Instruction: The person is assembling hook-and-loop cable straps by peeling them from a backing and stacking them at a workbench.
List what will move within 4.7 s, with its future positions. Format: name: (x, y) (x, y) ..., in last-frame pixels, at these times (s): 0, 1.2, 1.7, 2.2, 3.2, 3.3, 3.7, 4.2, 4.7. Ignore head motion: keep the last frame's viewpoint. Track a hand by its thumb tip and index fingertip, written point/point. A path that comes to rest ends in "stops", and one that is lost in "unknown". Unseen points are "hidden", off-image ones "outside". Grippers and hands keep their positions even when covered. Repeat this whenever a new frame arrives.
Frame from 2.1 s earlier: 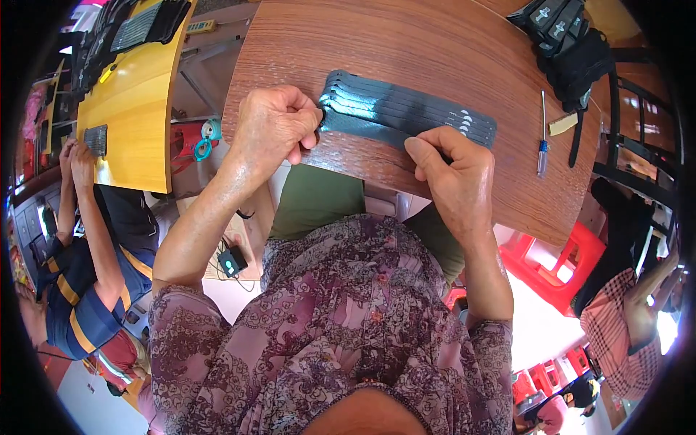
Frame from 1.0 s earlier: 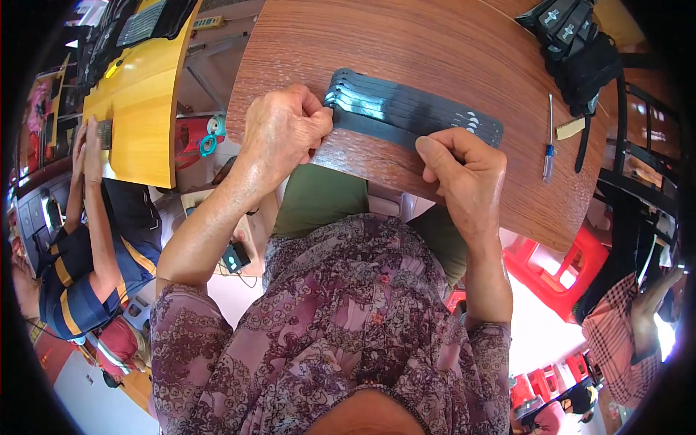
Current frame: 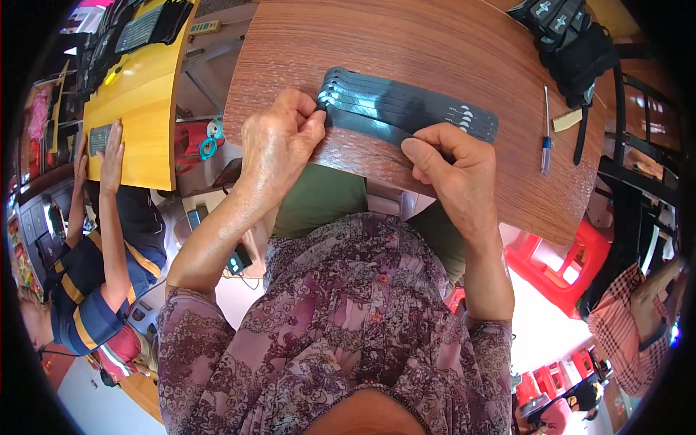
black hook-and-loop strap: (394, 135) (307, 149) (398, 134) (397, 133) (408, 139) (406, 139) (409, 145) (336, 139) (389, 142)
left hand: (320, 117)/(308, 117) (315, 106)/(312, 106) (324, 112)/(316, 114) (326, 112)/(315, 117) (318, 108)/(310, 115) (317, 109)/(309, 115) (322, 110)/(312, 115) (321, 110)/(309, 103) (323, 111)/(310, 105)
right hand: (410, 144)/(412, 149) (293, 187)/(304, 184) (414, 139)/(413, 143) (417, 136)/(424, 143) (474, 164)/(472, 161) (473, 170)/(471, 165) (466, 180)/(471, 172) (284, 198)/(295, 193) (464, 169)/(464, 161)

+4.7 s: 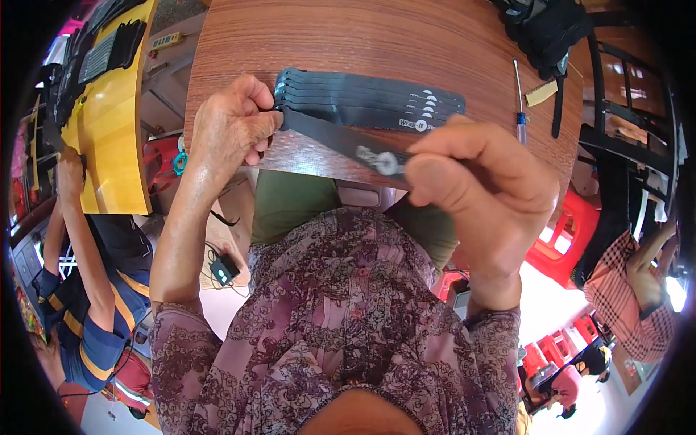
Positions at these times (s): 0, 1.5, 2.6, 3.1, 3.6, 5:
black hook-and-loop strap: (343, 141) (365, 126) (366, 126) stops
right hand: (417, 165)/(418, 156) (448, 134)/(445, 135) (446, 132)/(451, 135) (457, 137)/(462, 122) (458, 139)/(466, 118) (458, 136)/(466, 125)

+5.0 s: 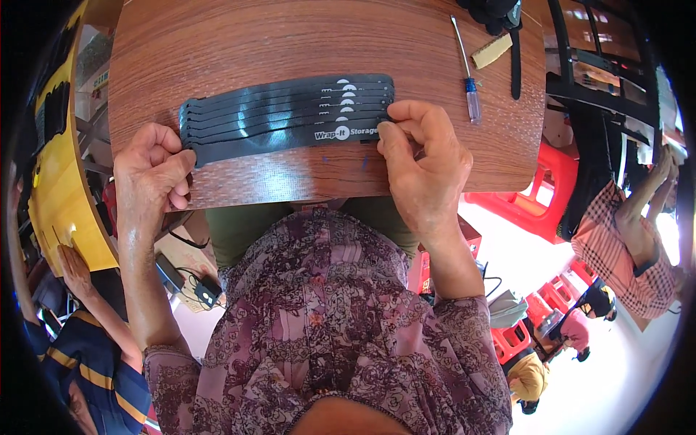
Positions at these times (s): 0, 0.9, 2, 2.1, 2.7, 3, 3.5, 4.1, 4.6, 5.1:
right hand: (389, 125)/(396, 111) (407, 129)/(422, 113) (356, 175)/(393, 109) (361, 173)/(399, 109) unknown

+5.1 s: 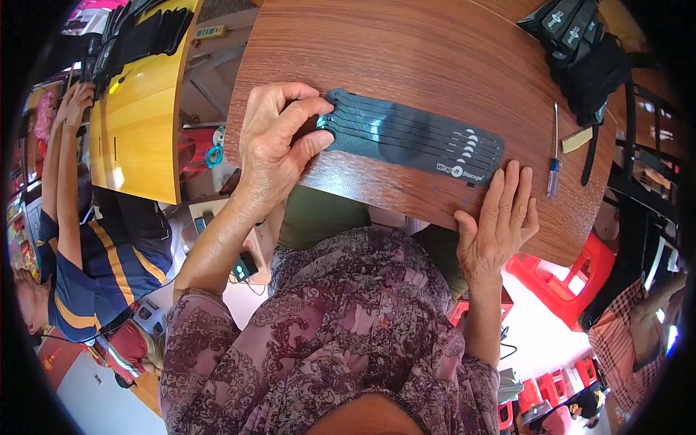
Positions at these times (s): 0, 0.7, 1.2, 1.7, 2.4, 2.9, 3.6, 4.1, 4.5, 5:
black hook-and-loop strap: (595, 139) (595, 139) (595, 139) (595, 139) (590, 110) (585, 108) (592, 93) (596, 96) (598, 105) (604, 118)
left hand: (326, 138)/(327, 107) (332, 136)/(330, 93) (330, 149)/(322, 103) (522, 114)/(537, 74) (569, 75)/(601, 58) (559, 73)/(589, 51) (573, 69)/(592, 40) (582, 80)/(586, 45) (575, 75)/(589, 32) (575, 75)/(586, 39)

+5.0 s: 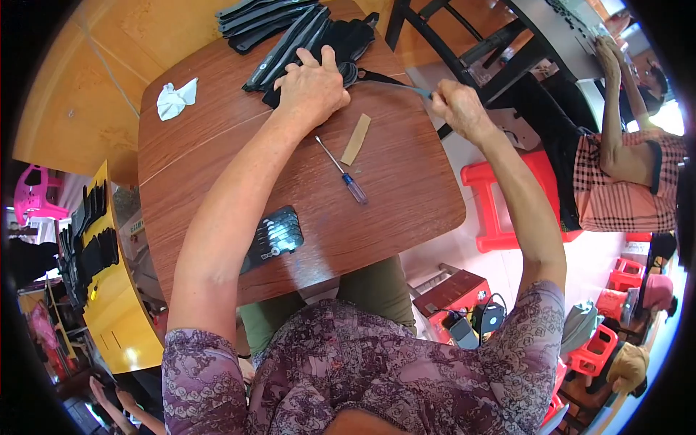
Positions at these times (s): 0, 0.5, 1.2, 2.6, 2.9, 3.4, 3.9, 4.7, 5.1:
black hook-and-loop strap: (394, 83) (443, 127) (380, 219) (261, 293) (266, 296) (253, 294) (243, 300) (251, 334) (250, 305)
blue-handled screwdriver: (341, 172) (341, 172) hidden (350, 148) (360, 152) (306, 130) (300, 141) stops
small cardboard strip: (356, 139) (356, 139) hidden (355, 130) (350, 127) (313, 112) (310, 120) stops
left hand: (336, 87)/(320, 51) (321, 78)/(300, 41) (341, 250)/(340, 215) (225, 315)/(231, 311) (236, 318)/(241, 313) (222, 314)/(230, 311) (215, 313)/(221, 311) (241, 340)/(233, 324) (212, 315)/(220, 311)
right hand: (433, 96)/(443, 100) (450, 106)/(456, 112) (413, 207)/(420, 215) (364, 163)/(366, 155) (379, 147)/(368, 137) (328, 132)/(316, 122) (256, 310)/(256, 301) (273, 327)/(265, 315) (289, 295)/(284, 288)

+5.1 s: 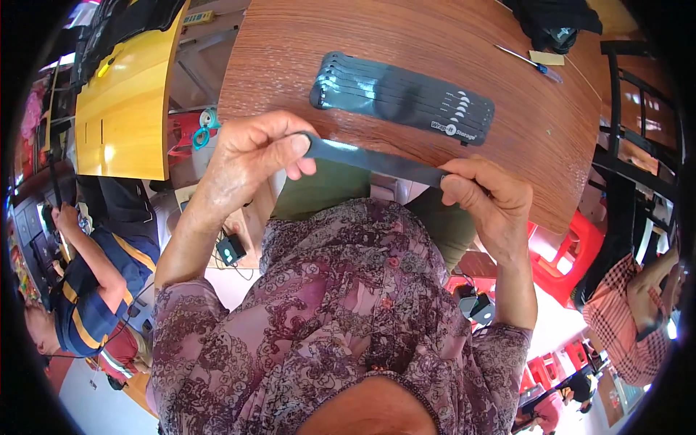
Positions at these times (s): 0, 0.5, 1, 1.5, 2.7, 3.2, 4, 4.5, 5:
black hook-and-loop strap: (386, 163) (387, 153) (364, 201) (361, 164) (362, 114) stops
left hand: (309, 144)/(318, 144) (319, 156)/(323, 147) (311, 148)/(312, 140) (314, 134)/(316, 131) (316, 106)/(310, 106) (315, 103)/(307, 104) (317, 103)/(306, 105) (312, 105)/(305, 106) (311, 103)/(298, 91)
right hand: (446, 185)/(443, 172) (410, 187)/(409, 141) (383, 245)/(370, 214) (360, 172)/(366, 195) (375, 112)/(378, 119) stops

